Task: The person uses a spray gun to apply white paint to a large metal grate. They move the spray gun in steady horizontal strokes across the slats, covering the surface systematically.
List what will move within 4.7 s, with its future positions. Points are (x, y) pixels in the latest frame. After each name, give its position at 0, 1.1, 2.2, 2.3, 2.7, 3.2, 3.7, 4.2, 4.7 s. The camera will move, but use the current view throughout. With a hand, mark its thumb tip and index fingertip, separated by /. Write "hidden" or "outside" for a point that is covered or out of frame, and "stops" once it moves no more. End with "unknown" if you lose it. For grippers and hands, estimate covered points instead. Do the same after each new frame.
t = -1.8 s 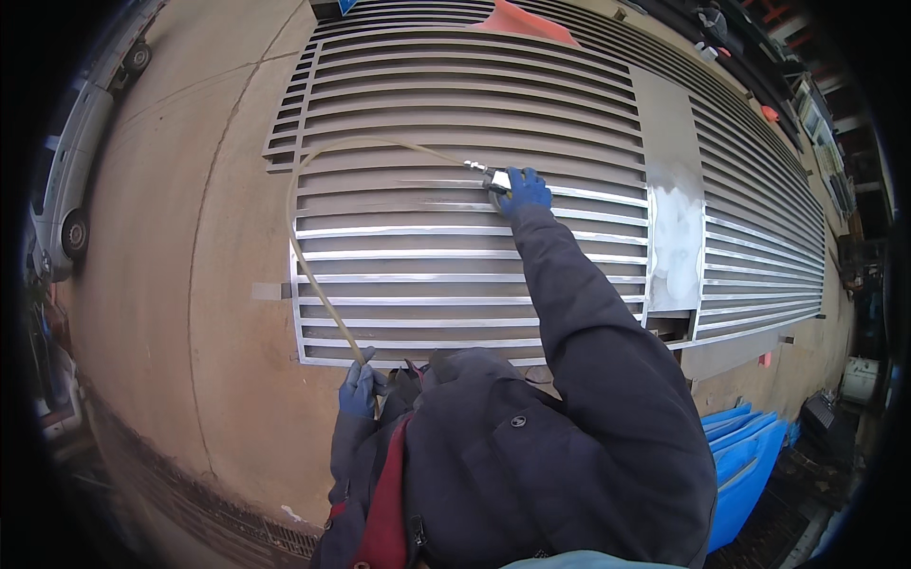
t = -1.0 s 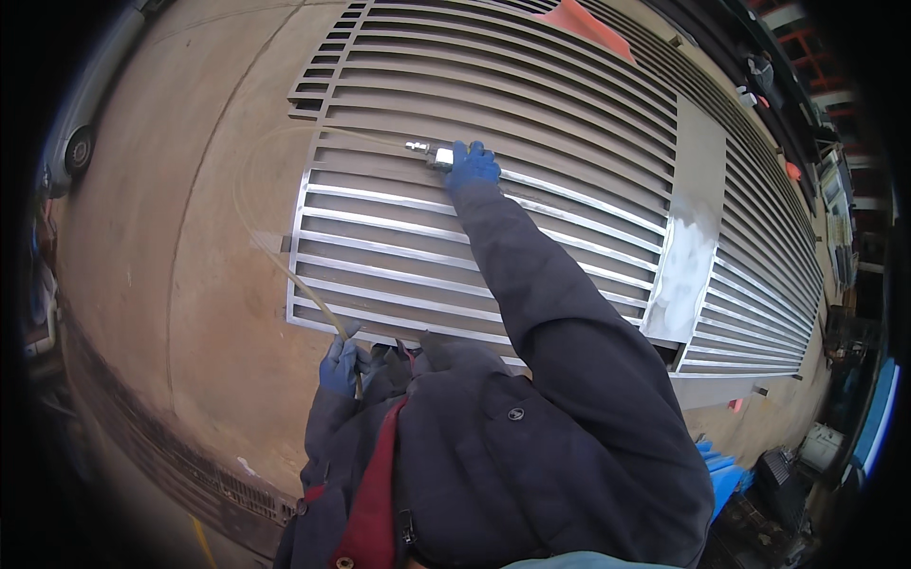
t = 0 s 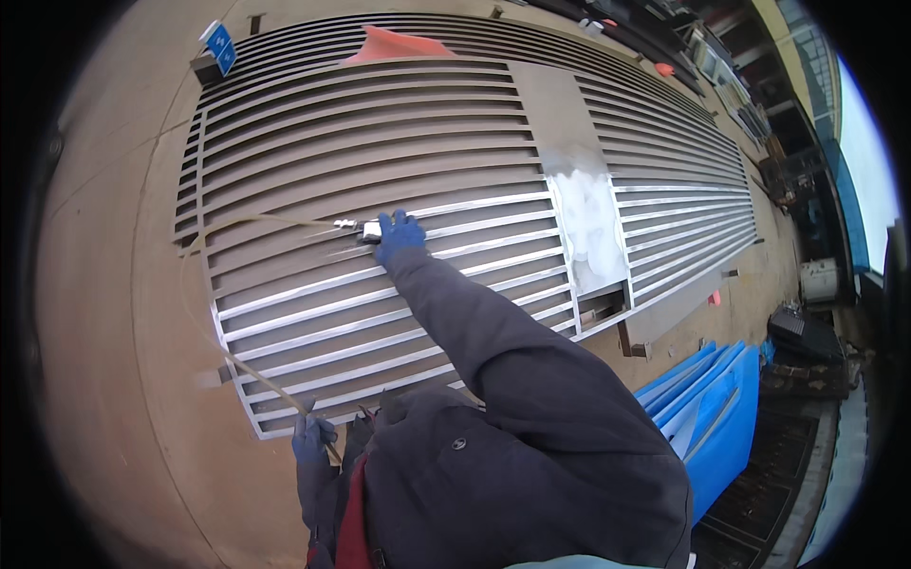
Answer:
silver and black pneumatic tool: (372, 230) (372, 228) (330, 249) (325, 252) (414, 223) (371, 242) (438, 208) (341, 248) (424, 214)
yellowish air hose: (182, 259) (193, 228) (154, 283) (151, 293) (221, 226) (181, 259) (268, 192) (160, 269) (239, 201)
left hand: (309, 413)/(310, 399) (324, 381)/(326, 366) (282, 424)/(283, 408) (284, 425)/(286, 409) (305, 422)/(307, 406) (302, 409)/(305, 395) (302, 417)/(306, 403) (277, 416)/(280, 402) (296, 416)/(300, 402)
right hand: (381, 243)/(385, 217) (386, 235)/(389, 216) (335, 263)/(342, 238) (333, 264)/(337, 239) (408, 232)/(423, 213) (372, 252)/(383, 228) (436, 216)/(451, 203) (353, 259)/(354, 233) (422, 224)/(436, 204)

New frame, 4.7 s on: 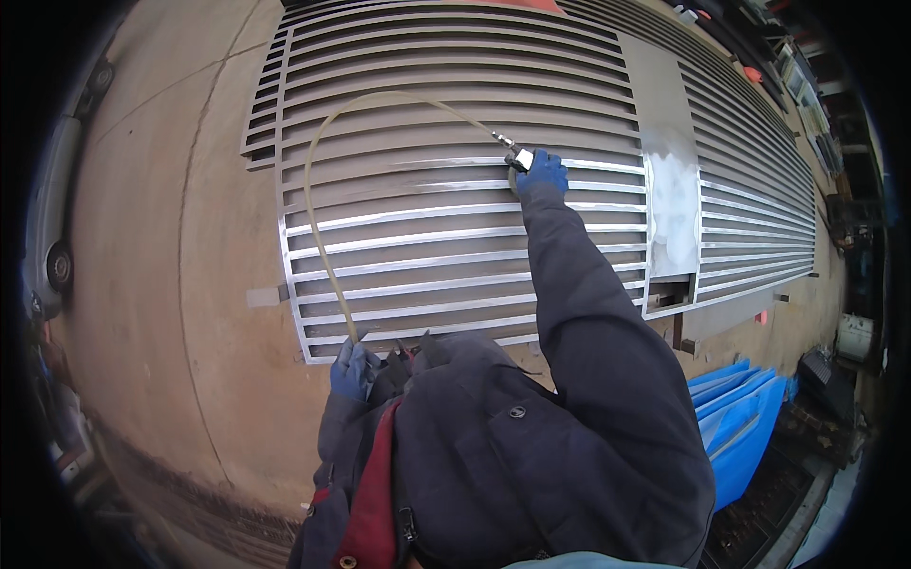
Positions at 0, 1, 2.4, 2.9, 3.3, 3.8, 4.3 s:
silver and black pneumatic tool: (522, 162) (497, 155) (489, 152) (395, 182) (512, 152) (403, 178) (501, 150)
yellowish air hose: (330, 117) (295, 134) (286, 139) (213, 201) (310, 128) (216, 179) (308, 129)
left hand: (356, 345)/(362, 330) (348, 346)/(355, 332) (350, 345)/(357, 331) (331, 342)/(335, 328) (343, 338)/(348, 324) (326, 325)/(331, 310) (337, 343)/(341, 329)
right hand: (518, 172)/(535, 155) (493, 163)/(511, 146) (484, 163)/(499, 144) (410, 197)/(415, 167) (506, 165)/(526, 151) (423, 185)/(426, 168) (499, 163)/(517, 148)

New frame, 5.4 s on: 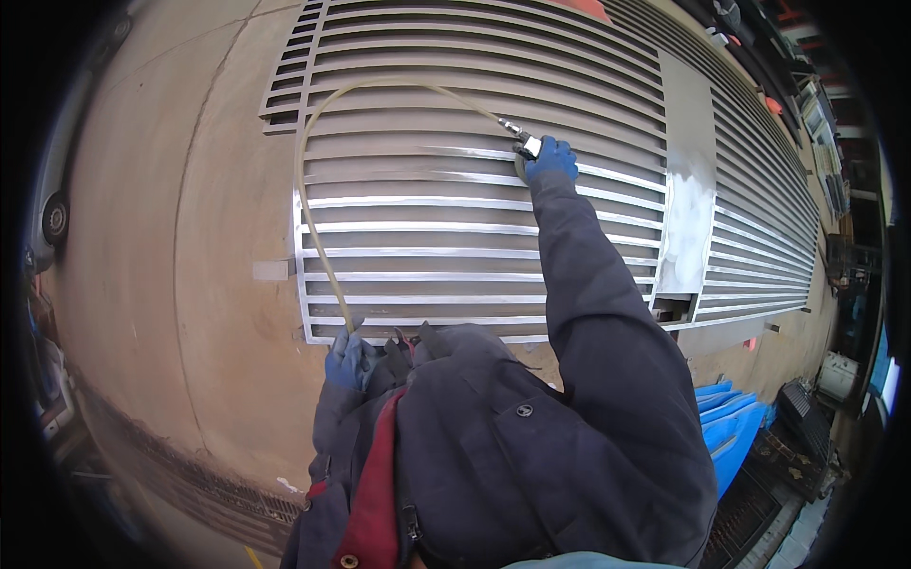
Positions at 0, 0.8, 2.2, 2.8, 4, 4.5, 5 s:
silver and black pneumatic tool: (530, 149) (577, 160) (596, 161) (595, 160) (536, 156) (541, 142) (515, 152)
yellowish air hose: (330, 97) (392, 93) (418, 89) (413, 89) (310, 115) (345, 88) (294, 117)
left hand: (351, 333)/(358, 318) (365, 329)/(371, 315) (380, 325)/(387, 312) (376, 322)/(382, 307) (365, 324)/(372, 311) stops
right hand: (525, 155)/(542, 144) (568, 166)/(588, 159) (591, 171)/(606, 163) (588, 167)/(603, 156) (539, 161)/(550, 144) (538, 157)/(553, 138) (518, 160)/(530, 140)

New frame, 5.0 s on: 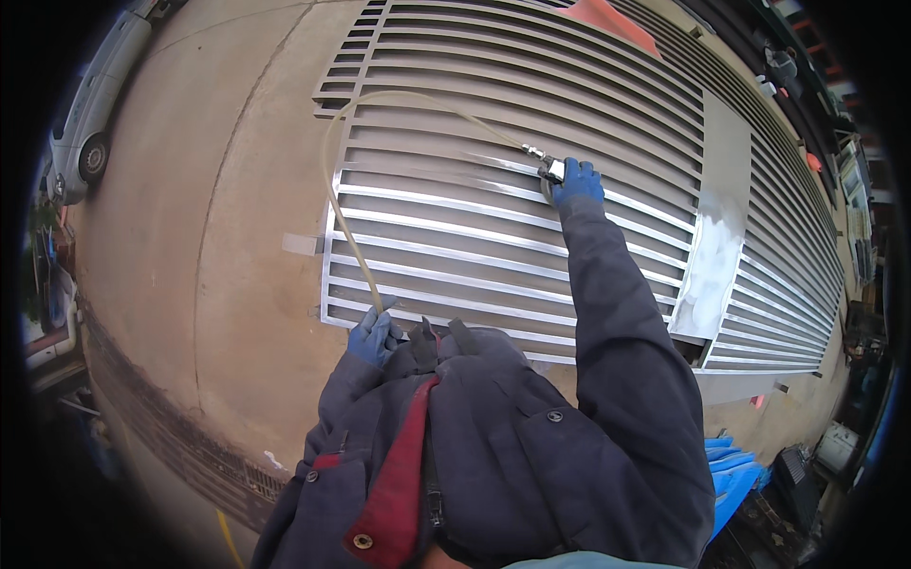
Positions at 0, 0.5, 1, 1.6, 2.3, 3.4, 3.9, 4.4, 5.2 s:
silver and black pneumatic tool: (554, 172) (541, 162) (524, 175) (525, 168) (634, 198) (633, 195) (620, 197) (624, 187) (539, 170)
yellowish air hose: (349, 104) (350, 95) (305, 125) (333, 96) (481, 103) (477, 96) (448, 92) (462, 96) (336, 101)
left hand: (384, 314)/(393, 301) (379, 313)/(385, 301) (380, 312)/(389, 298) (386, 309)/(393, 296) (400, 318)/(407, 304) (404, 310)/(410, 297) (408, 310)/(415, 298) (402, 312)/(408, 296) (389, 311)/(397, 298)
right hand: (555, 180)/(569, 163) (534, 173)/(554, 160) (527, 183)/(542, 161) (525, 181)/(542, 165) (626, 203)/(645, 199) (628, 200)/(645, 198) (619, 201)/(637, 195) (615, 196)/(633, 189) (537, 182)/(553, 166)

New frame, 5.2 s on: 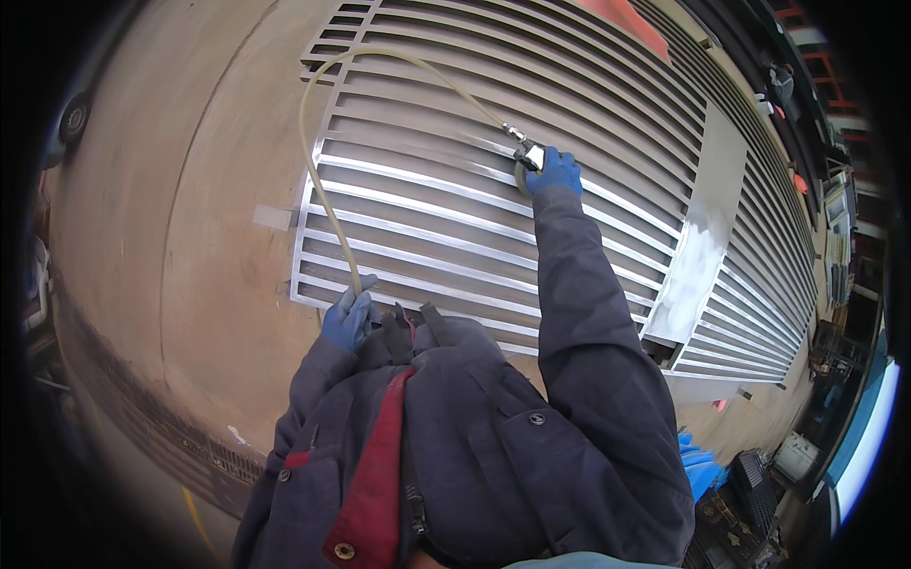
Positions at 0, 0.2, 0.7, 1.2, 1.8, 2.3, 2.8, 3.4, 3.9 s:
silver and black pneumatic tool: (532, 158) (531, 161) (525, 149) (529, 160) (545, 166) (498, 149) (600, 184) (583, 175) (534, 161)
yellowish air hose: (327, 64) (324, 65) (320, 66) (341, 69) (374, 51) (313, 55) (479, 55) (441, 46) (359, 40)
left hand: (364, 294)/(373, 280) (364, 295)/(371, 279) (364, 294)/(371, 279) (361, 293)/(370, 279) (373, 277)/(381, 264) (356, 272)/(366, 265) (373, 285)/(380, 275) (387, 235)/(398, 235) (360, 260)/(379, 259)
right hand: (529, 170)/(547, 155) (525, 172)/(541, 154) (520, 161)/(535, 146) (521, 166)/(542, 157) (541, 174)/(562, 167) (506, 168)/(519, 153) (591, 189)/(609, 188) (580, 187)/(596, 182) (533, 179)/(553, 165)

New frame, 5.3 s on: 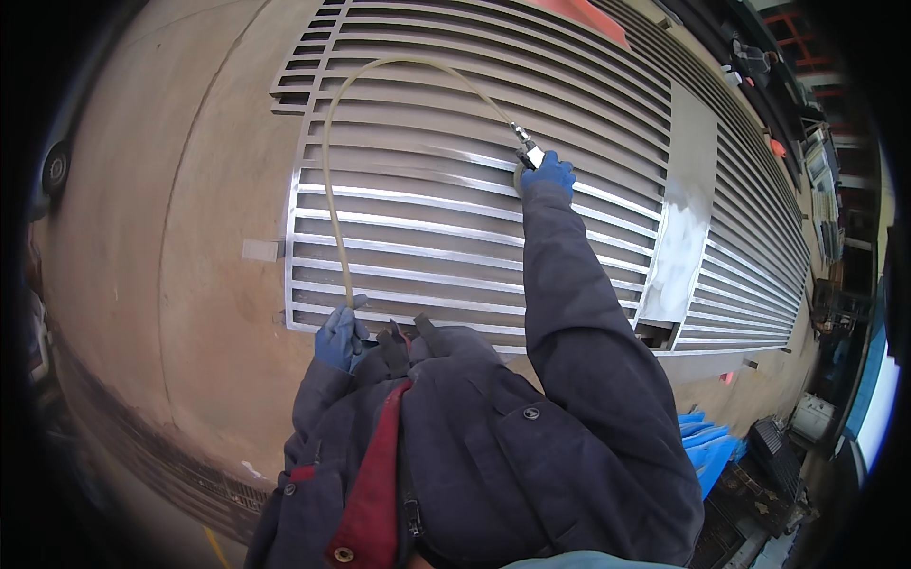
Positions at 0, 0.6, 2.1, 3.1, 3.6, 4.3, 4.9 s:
silver and black pneumatic tool: (532, 159) (517, 159) (563, 172) (519, 168) (521, 171) (526, 181) (437, 153)
yellowish air hose: (357, 74) (337, 71) (401, 70) (342, 68) (332, 77) (321, 106) (220, 134)
left hand: (345, 307)/(361, 299) (354, 301)/(369, 295) (360, 301)/(372, 293) (356, 303)/(367, 297) (354, 307)/(366, 300) (340, 333)/(351, 325) (275, 331)/(290, 323)
right hand: (525, 167)/(542, 160) (515, 165)/(533, 162) (556, 175)/(575, 177) (519, 177)/(537, 169) (518, 183)/(533, 170) (521, 188)/(538, 171) (436, 165)/(450, 144)

